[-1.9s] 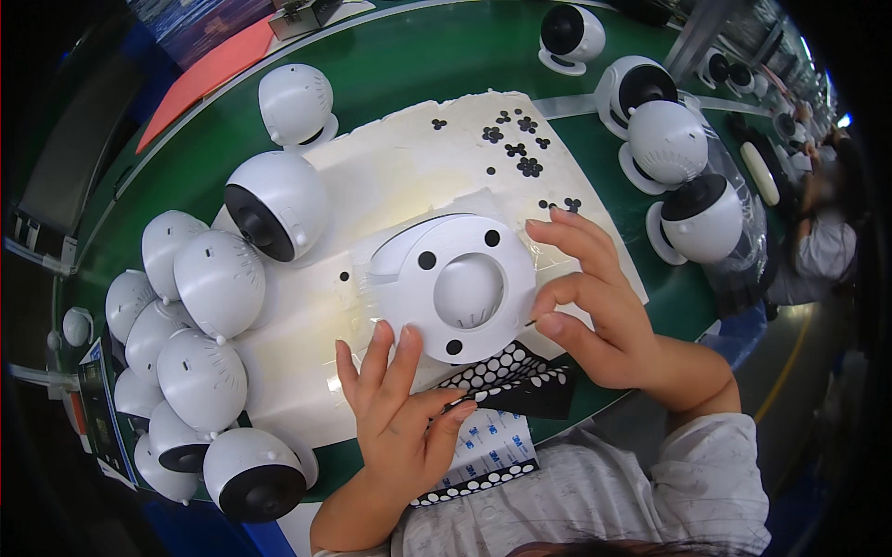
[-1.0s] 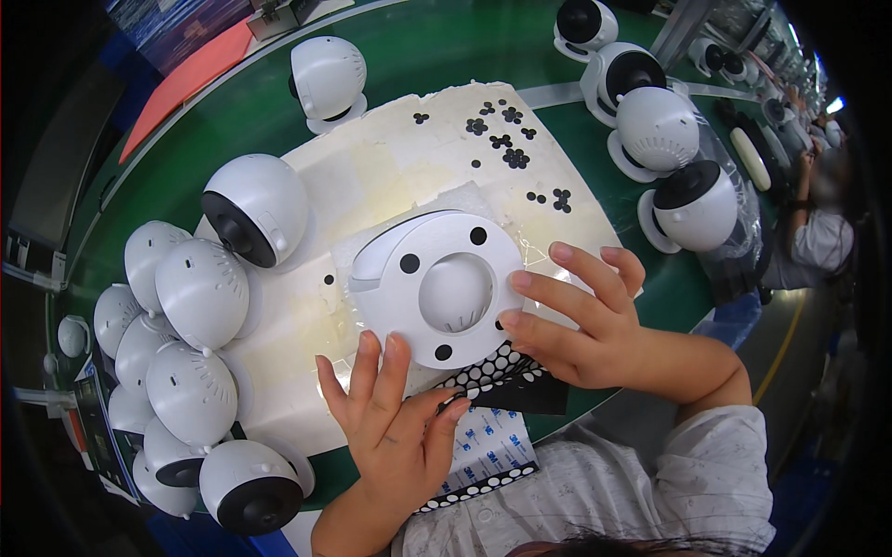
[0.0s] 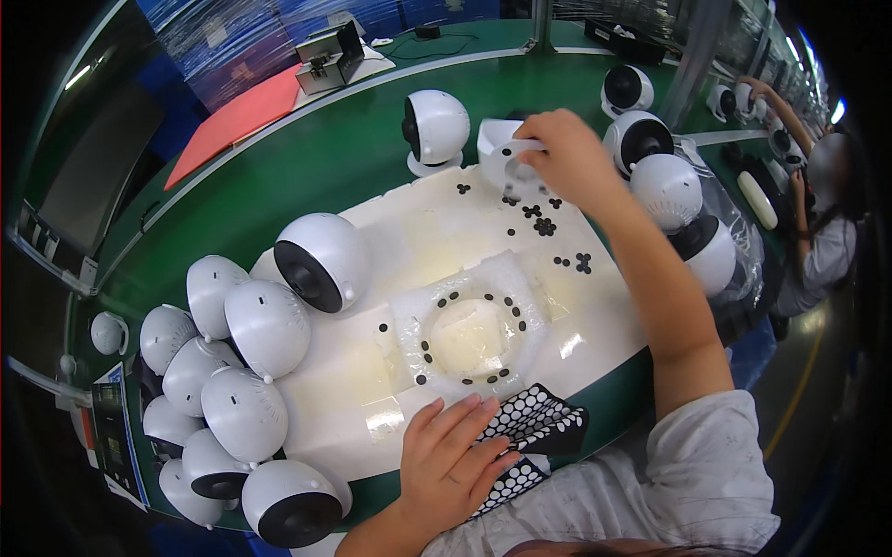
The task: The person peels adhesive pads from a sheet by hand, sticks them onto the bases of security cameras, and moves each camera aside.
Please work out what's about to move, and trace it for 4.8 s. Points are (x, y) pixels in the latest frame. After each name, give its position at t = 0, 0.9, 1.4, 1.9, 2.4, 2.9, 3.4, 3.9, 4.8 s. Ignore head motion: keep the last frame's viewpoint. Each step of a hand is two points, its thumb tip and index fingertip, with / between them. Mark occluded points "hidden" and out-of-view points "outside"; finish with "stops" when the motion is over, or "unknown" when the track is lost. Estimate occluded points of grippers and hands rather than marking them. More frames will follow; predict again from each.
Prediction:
white security camera: (510, 156) (566, 108) stops
white security camera: (436, 130) (456, 138) (489, 332) stops
black adhesive pad sheet: (532, 422) (525, 425) (530, 420) (480, 431) (487, 436) (471, 432) (463, 434) (471, 432) (511, 422)
left hand: (510, 453)/(499, 440) (521, 457)/(509, 439) (498, 450)/(473, 440) (492, 463)/(468, 451) (481, 468)/(456, 451) (480, 453)/(467, 444) (465, 444)/(453, 445) (467, 444)/(453, 445) (487, 444)/(460, 440)
right hand: (529, 155)/(524, 140) (450, 134)/(457, 130) (505, 283)/(499, 285) (506, 465)/(473, 445) (529, 465)/(512, 458) (509, 458)/(482, 431) (512, 448)/(474, 443) (516, 461)/(469, 445) (539, 392)/(518, 323)

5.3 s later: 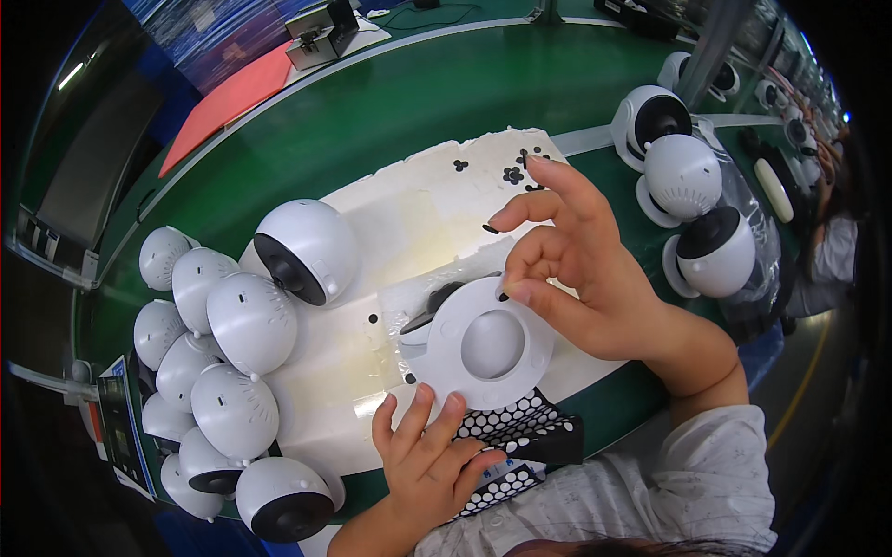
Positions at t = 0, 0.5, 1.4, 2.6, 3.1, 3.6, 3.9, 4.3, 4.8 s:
white security camera: (478, 341) (472, 343) (452, 349) (472, 346) (481, 350) (483, 353) (485, 350) stops
black adhesive pad sheet: (520, 427) (519, 430) (522, 435) (517, 426) (483, 431) (525, 425) (501, 425) (497, 426) (511, 424)
black round adhesive pad: (491, 228) (504, 307) (456, 339) (451, 323) stops
right hand: (526, 295)/(523, 155) (543, 324)/(509, 298) (489, 339)/(463, 287) (519, 399)/(506, 385) (518, 459)/(496, 433) (549, 398)/(550, 389) (522, 453)/(522, 440) (531, 435)/(534, 427) (549, 361)/(552, 352)

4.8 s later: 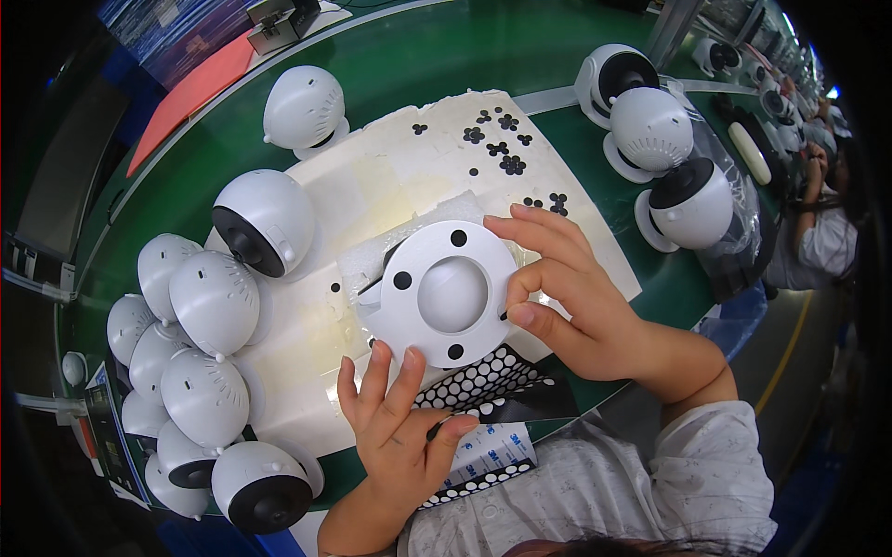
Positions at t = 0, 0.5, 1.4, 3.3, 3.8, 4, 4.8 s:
white security camera: (443, 294) (443, 296) (431, 314) (570, 27) stops
black adhesive pad sheet: (484, 389) (499, 387) (498, 390) (477, 381) (442, 402) (431, 406) (450, 401)
right hand: (518, 314)/(520, 304) (518, 313)/(520, 306) (447, 277)/(410, 230) (495, 353)/(496, 308) (483, 424)/(466, 414) (488, 415)/(465, 410) (514, 437)/(462, 423)

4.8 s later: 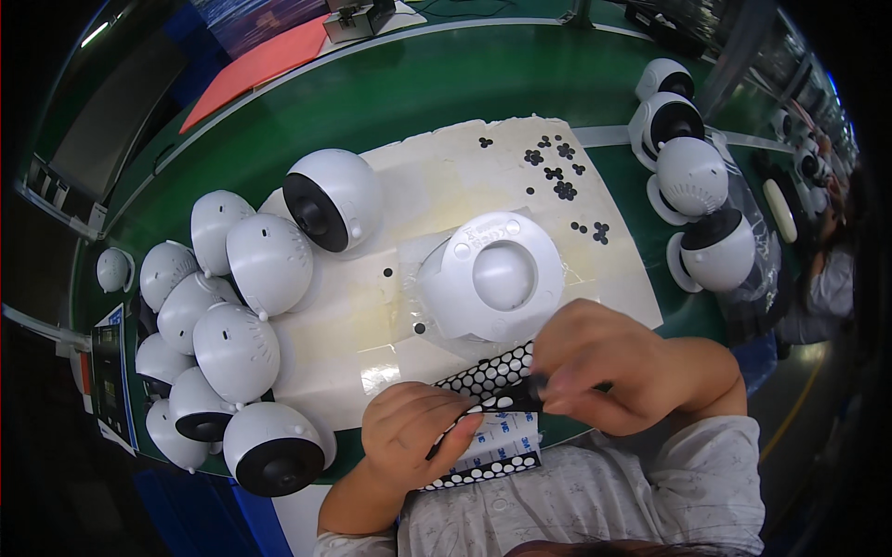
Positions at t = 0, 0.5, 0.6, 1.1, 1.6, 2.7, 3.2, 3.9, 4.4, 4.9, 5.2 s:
white security camera: (492, 277) (492, 277) (492, 277) (495, 280) (493, 294) (488, 295) (481, 299) (478, 298) (487, 287) stops
black adhesive pad sheet: (492, 383) (479, 386) (481, 381) (523, 374) (525, 378) (524, 377) (523, 377) (528, 376) (524, 374) (520, 374) (515, 373)
black round adhesive pad: hidden hidden hidden (523, 181) (518, 211) hidden (483, 271) (473, 282) (472, 275) stops
left hand: (481, 413)/(466, 407) (474, 412)/(465, 397) (473, 411)/(465, 398) (492, 398)/(489, 383) (484, 409)/(482, 397) (482, 408)/(481, 398) (487, 406)/(485, 394) (493, 403)/(485, 391) (490, 399)/(487, 389) stops
right hand: (546, 422)/(511, 395) (533, 410)/(485, 393) (535, 420)/(484, 407) (550, 243)/(548, 132) (546, 244)/(527, 137) (541, 279)/(514, 237) (509, 260)/(505, 166) (502, 284)/(465, 204) (533, 340)/(531, 329) (529, 336)/(531, 333) (524, 342)/(526, 333)

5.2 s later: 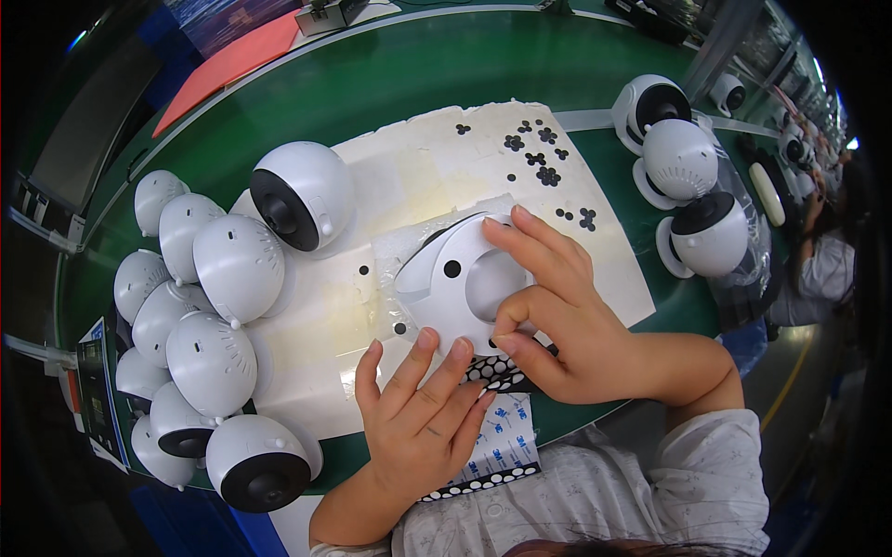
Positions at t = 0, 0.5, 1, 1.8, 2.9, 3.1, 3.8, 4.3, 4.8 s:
white security camera: (467, 283) (474, 284) (474, 284) (474, 284) (479, 288) (481, 287) (496, 280) (538, 218) (508, 57)
black adhesive pad sheet: (502, 373) (490, 385) (477, 385) (502, 380) (517, 375) (518, 374) (525, 371) (500, 376) (517, 384)
left hand: (480, 397)/(471, 389) (486, 427)/(487, 423) (482, 424)/(492, 424) (499, 420)/(506, 414) (476, 402)/(479, 396) (477, 401)/(480, 394) (475, 395)/(481, 385) (452, 409)/(456, 382) (478, 413)/(487, 403)
right hand: (511, 341)/(512, 331) (538, 426)/(526, 397) (529, 419)/(525, 406) (553, 410)/(558, 402) (551, 308)/(552, 301) (551, 309)/(554, 301) (530, 316)/(512, 275) (480, 192)/(458, 151) (506, 108)/(511, 102)

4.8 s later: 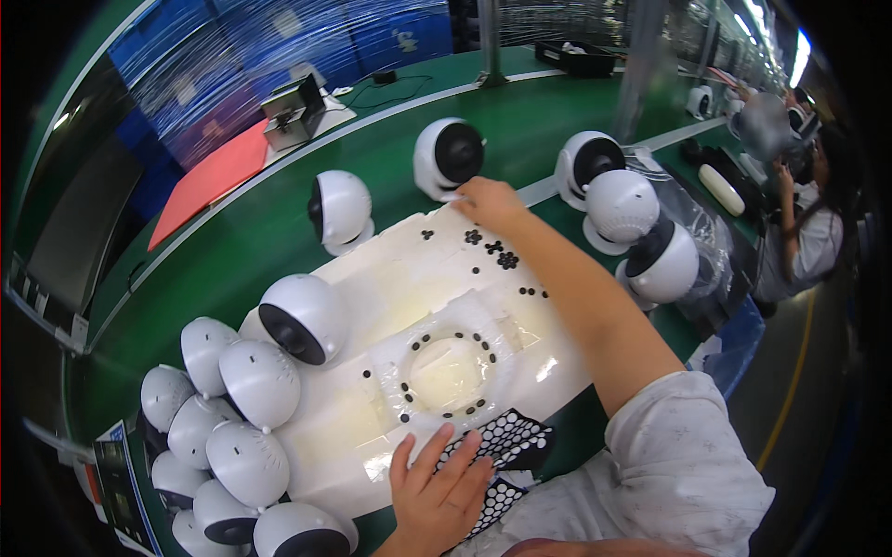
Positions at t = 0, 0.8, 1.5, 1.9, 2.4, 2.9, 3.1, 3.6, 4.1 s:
white security camera: (449, 157) (566, 147) stops
white security camera: (341, 210) (389, 257) (446, 367) (446, 367) (446, 367) (446, 367) (446, 367) (449, 368) (449, 374)
black adhesive pad sheet: (509, 443) (504, 443) (508, 438) (505, 437) (507, 435) (509, 440) (514, 438) (494, 441) (468, 446)
left hand: (482, 473)/(485, 462) (487, 469)/(488, 460) (493, 463)/(496, 450) (482, 453)/(481, 443) (487, 444)/(481, 436) (487, 448)/(484, 436) (482, 447)/(476, 435) (458, 455)/(453, 444) (427, 464)/(415, 455)
right hand: (458, 203)/(461, 195) (400, 223)/(406, 219) (749, 314)/(458, 230) outside/(225, 447) unknown

